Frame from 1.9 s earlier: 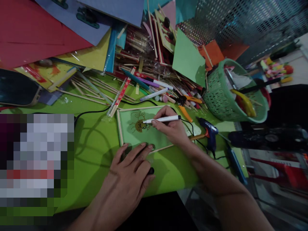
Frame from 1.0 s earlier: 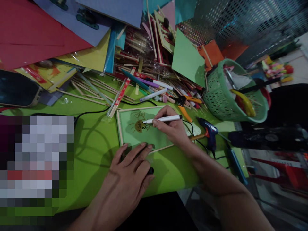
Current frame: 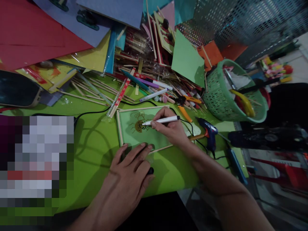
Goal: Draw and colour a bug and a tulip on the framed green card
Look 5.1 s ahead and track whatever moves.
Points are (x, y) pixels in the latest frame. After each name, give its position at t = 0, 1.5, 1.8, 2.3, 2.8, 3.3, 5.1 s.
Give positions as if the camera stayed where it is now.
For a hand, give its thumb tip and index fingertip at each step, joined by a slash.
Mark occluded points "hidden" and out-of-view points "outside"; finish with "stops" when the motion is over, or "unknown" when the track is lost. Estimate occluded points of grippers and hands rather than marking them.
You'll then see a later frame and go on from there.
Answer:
white marker with black end: (161, 121) (180, 114) (192, 116) (213, 148) (207, 174) (197, 175) (179, 120)
black marker cap: (151, 171) (148, 169) (145, 167) (143, 161) (154, 166) (164, 177) hidden
orange colouring pen: (197, 137) (197, 137) (197, 137) (197, 137) (197, 137) (197, 137) (189, 140)
left hand: (151, 171)/(150, 171) (149, 170)/(151, 170) (147, 170)/(150, 165) (146, 165)/(150, 157) (156, 170)/(159, 162) (166, 180)/(168, 173) (133, 111)/(134, 111)
right hand: (150, 124)/(156, 122) (170, 112)/(171, 110) (189, 116)/(184, 112) (212, 151)/(212, 148) (206, 182)/(203, 175) (192, 182)/(191, 179) (195, 140)/(188, 137)

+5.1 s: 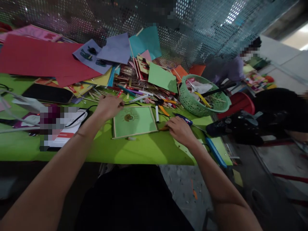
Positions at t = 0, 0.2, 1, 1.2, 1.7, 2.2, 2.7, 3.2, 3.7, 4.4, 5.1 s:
green card with wooden stick frame: (135, 121) (135, 121) (148, 110) (148, 110) (148, 117) stops
orange colouring pen: (166, 128) (170, 125) (163, 103) (166, 102) (164, 106) (159, 113) stops
left hand: (123, 106)/(123, 107) (123, 104)/(123, 105) (137, 92)/(139, 95) (137, 89)/(142, 94) (137, 102)/(142, 106) (137, 104)/(142, 108) stops
right hand: (171, 128)/(166, 127) (176, 125)/(172, 123) (163, 107)/(162, 101) (165, 106)/(165, 101) (165, 110)/(164, 105) (160, 115)/(156, 111) stops

